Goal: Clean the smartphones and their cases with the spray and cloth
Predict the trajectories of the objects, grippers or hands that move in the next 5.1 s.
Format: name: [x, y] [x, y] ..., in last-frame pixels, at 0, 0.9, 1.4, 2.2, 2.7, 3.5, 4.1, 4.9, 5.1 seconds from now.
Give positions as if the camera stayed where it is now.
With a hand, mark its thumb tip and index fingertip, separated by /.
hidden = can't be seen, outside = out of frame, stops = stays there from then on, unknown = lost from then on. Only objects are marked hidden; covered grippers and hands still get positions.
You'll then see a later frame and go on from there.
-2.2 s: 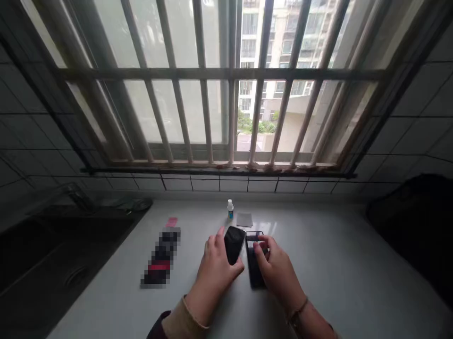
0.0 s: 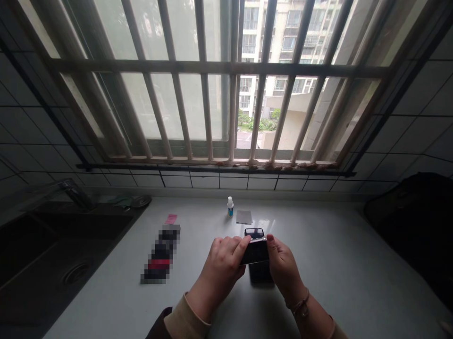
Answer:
black-screen smartphone with silver edges: [252, 250] [246, 246] [251, 250] [244, 245] [244, 263] [243, 275] [243, 275] [252, 257] [254, 258]
clear phone case: [253, 254] [247, 249] [253, 252] [244, 245] [242, 263] [242, 275] [241, 274] [243, 251] [244, 253]
left hand: [237, 260]/[252, 239] [244, 260]/[243, 234] [252, 266]/[247, 238] [255, 253]/[243, 241] [228, 231]/[236, 245] [235, 239]/[231, 260] [232, 234]/[234, 259] [243, 241]/[253, 257] [244, 243]/[252, 262]
right hand: [268, 238]/[258, 248] [267, 237]/[253, 239] [272, 236]/[259, 241] [254, 244]/[246, 254] [253, 245]/[248, 265] [246, 256]/[253, 274] [247, 257]/[253, 275] [239, 269]/[245, 234] [240, 271]/[247, 239]

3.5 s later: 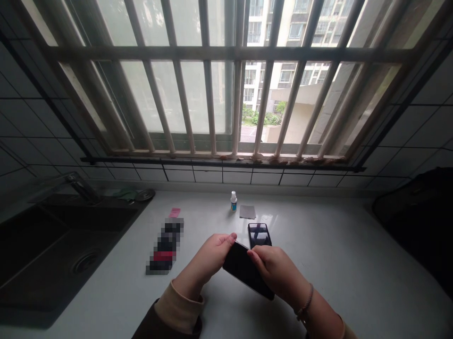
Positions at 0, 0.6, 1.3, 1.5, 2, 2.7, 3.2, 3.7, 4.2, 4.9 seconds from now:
black-screen smartphone with silver edges: [247, 269] [247, 269] [256, 251] [259, 252] [277, 250] [258, 264] [239, 257] [233, 260] [233, 262] [240, 251]
clear phone case: [246, 269] [247, 269] [249, 245] [250, 247] [253, 254] [213, 255] [219, 252] [217, 247] [216, 247] [214, 237]
left hand: [239, 233]/[234, 254] [236, 229]/[238, 253] [247, 236]/[257, 252] [248, 237]/[255, 257] [242, 231]/[246, 245] [219, 238]/[211, 221] [226, 248]/[216, 234] [223, 243]/[214, 235] [223, 244]/[216, 233] [246, 270]/[247, 248]
right hand: [250, 251]/[257, 268] [251, 251]/[256, 269] [242, 263]/[249, 228] [244, 265]/[251, 234] [268, 260]/[280, 232] [258, 235]/[261, 231] [233, 226]/[239, 221] [228, 230]/[235, 223] [228, 231]/[234, 226] [254, 245]/[269, 228]

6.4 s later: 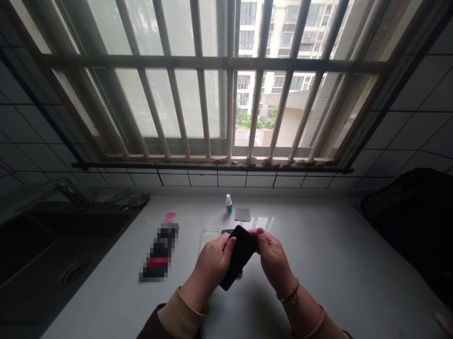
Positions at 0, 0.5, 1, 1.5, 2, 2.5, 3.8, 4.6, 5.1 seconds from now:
black smartphone: [239, 255] [234, 256] [233, 257] [233, 258] [227, 245] [230, 236] [243, 236] stops
dark phone case with camera cutout: [239, 255] [230, 255] [226, 257] [226, 258] [219, 245] [222, 237] [239, 236] stops
right hand: [259, 231]/[245, 236] [257, 236]/[244, 235] [257, 231]/[242, 233] [258, 230]/[246, 233] [244, 236]/[236, 245] [258, 227]/[250, 229] [272, 227]/[260, 233] [273, 227]/[262, 236] [271, 226]/[262, 237]

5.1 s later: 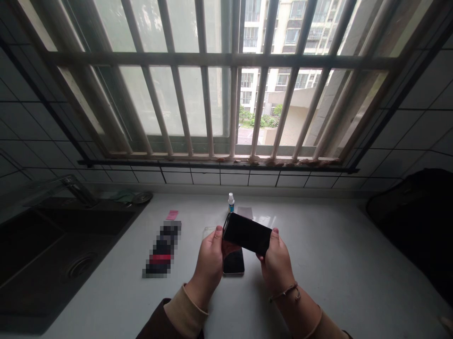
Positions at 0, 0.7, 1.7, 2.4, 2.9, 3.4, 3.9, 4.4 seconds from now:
black smartphone: [248, 234] [239, 240] [244, 247] [286, 241] [288, 250] [283, 254] [279, 251] [278, 251]
dark phone case with camera cutout: [246, 235] [239, 241] [237, 249] [245, 251] [251, 264] [258, 256] [257, 249] [255, 248]
left hand: [223, 227]/[234, 231] [222, 223]/[232, 229] [239, 234]/[245, 242] [235, 231]/[232, 233] [248, 236]/[242, 227] [260, 242]/[252, 224] [261, 278]/[259, 276] [261, 272]/[262, 271]
right hand: [273, 226]/[264, 236] [262, 227]/[256, 225] [242, 264]/[240, 233] [293, 226]/[301, 211] [276, 223]/[291, 219] [270, 228]/[284, 223] [269, 229]/[280, 226] [268, 228]/[280, 227]

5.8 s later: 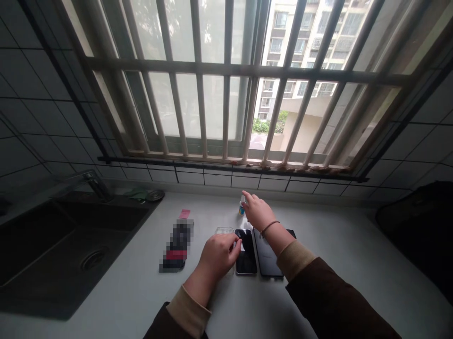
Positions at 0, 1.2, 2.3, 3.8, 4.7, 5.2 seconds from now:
small spray bottle with blue label: [242, 205] [253, 253] [251, 255] [281, 233] [286, 243] [282, 245]
small clear bottle cap: [243, 198] [260, 250] [324, 232] hidden hidden hidden
gray cleaning cloth: [257, 214] [257, 214] [257, 214] hidden [263, 257] [261, 258]
left hand: [239, 242]/[238, 247] [261, 260]/[260, 254] [259, 246]/[261, 248] unknown
right hand: [244, 203]/[243, 193] [261, 254]/[258, 250] [315, 230]/[320, 225] [288, 225]/[282, 225] [275, 241]/[276, 248] [267, 248]/[275, 250]

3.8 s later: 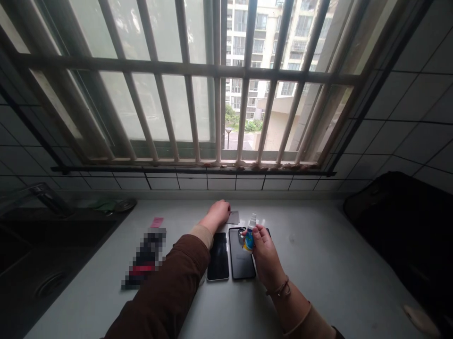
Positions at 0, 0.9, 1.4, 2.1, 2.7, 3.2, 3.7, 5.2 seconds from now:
small spray bottle with blue label: [250, 236] [250, 248] [248, 250] [252, 246] [248, 248] [248, 249] [246, 254] hidden
gray cleaning cloth: hidden [226, 266] [225, 266] [223, 257] [224, 252] [225, 255] [217, 249] [222, 247]
right hand: [255, 228]/[252, 228] [237, 248]/[241, 253] [231, 255]/[241, 256] [240, 242]/[243, 250] [235, 248]/[233, 250] [234, 249]/[234, 246] [241, 239]/[238, 231] [231, 256]/[226, 240]

